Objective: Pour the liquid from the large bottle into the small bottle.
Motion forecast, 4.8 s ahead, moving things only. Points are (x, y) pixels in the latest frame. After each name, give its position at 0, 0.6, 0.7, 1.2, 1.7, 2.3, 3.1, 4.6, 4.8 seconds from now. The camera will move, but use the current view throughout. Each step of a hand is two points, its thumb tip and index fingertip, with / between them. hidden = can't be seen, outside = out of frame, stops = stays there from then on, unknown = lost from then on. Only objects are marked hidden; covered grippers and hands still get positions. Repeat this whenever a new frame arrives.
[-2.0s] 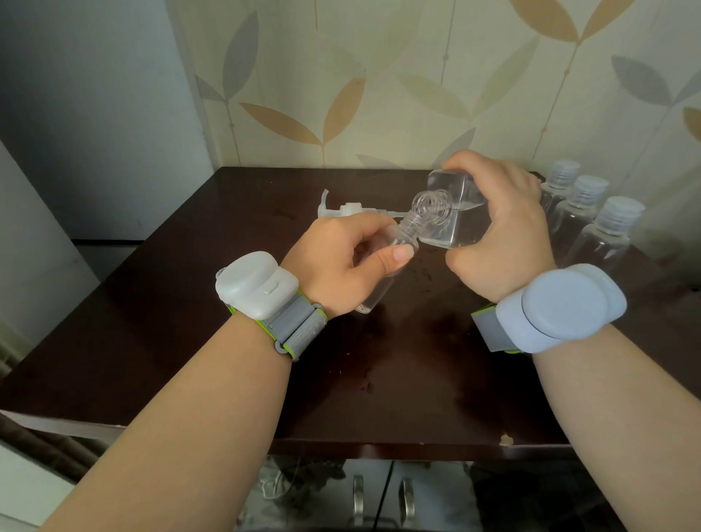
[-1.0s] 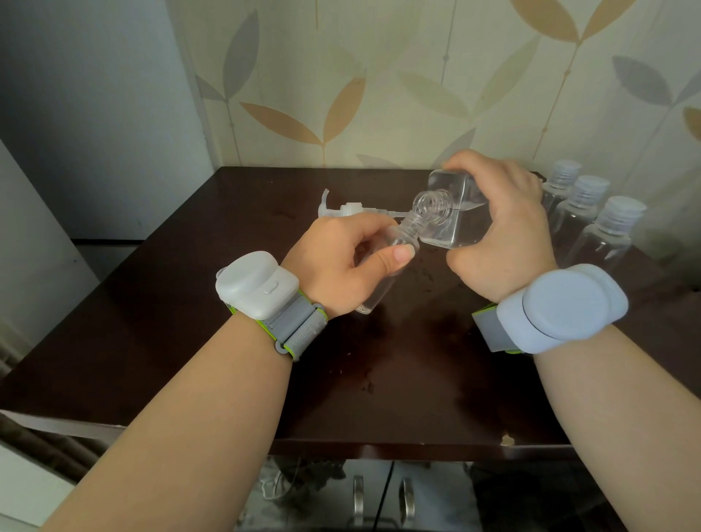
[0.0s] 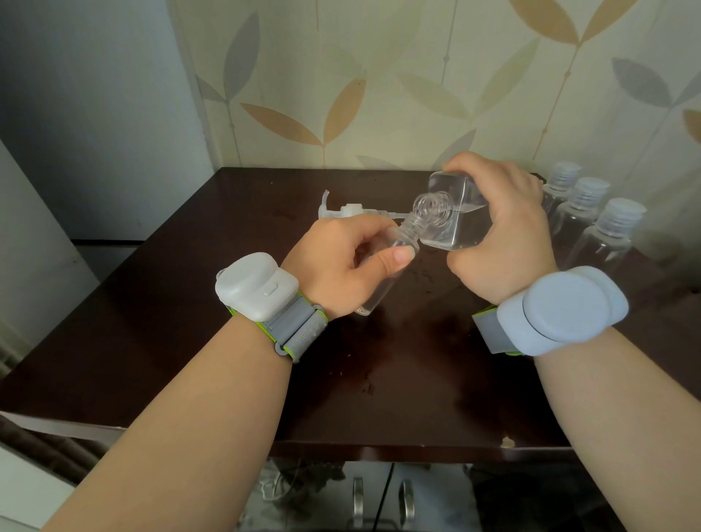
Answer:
left hand: (407, 242)/(399, 246) (407, 242)/(401, 246) (407, 242)/(399, 247) (406, 243)/(398, 253) (407, 243)/(400, 252) (407, 242)/(402, 250) (417, 253)/(395, 234) (420, 272)/(381, 226) (420, 270)/(381, 224)
right hand: (454, 243)/(440, 178) (453, 241)/(439, 176) (454, 242)/(440, 177) (456, 240)/(438, 176) (458, 243)/(439, 176) (460, 244)/(441, 175) (445, 241)/(450, 163) (459, 237)/(440, 164) (458, 239)/(436, 166)

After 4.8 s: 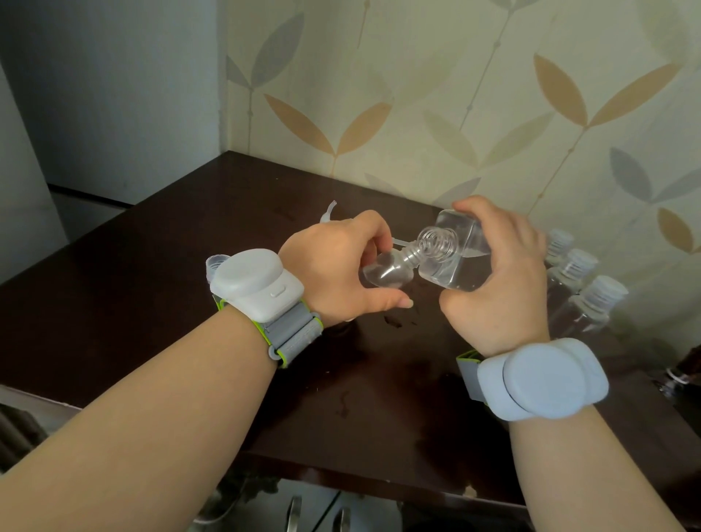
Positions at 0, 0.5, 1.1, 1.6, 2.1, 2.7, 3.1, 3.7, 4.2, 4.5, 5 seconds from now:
large clear rectangular bottle: (460, 252) (461, 253) (460, 250) (470, 265) (477, 288) (485, 291) (488, 288) stops
small clear bottle: (379, 279) (379, 278) (383, 275) (376, 254) (377, 264) (378, 269) stops
left hand: (413, 302)/(386, 248) (415, 302)/(386, 250) (418, 293)/(388, 250) (401, 254)/(395, 216) (397, 267)/(405, 230) (404, 278)/(410, 227) (403, 276)/(408, 230) stops
right hand: (456, 280)/(450, 206) (455, 280)/(452, 206) (431, 283)/(449, 210) (430, 279)/(489, 203) (439, 302)/(461, 216) (447, 309)/(464, 208) (450, 308)/(455, 214) (453, 303)/(453, 211) stops

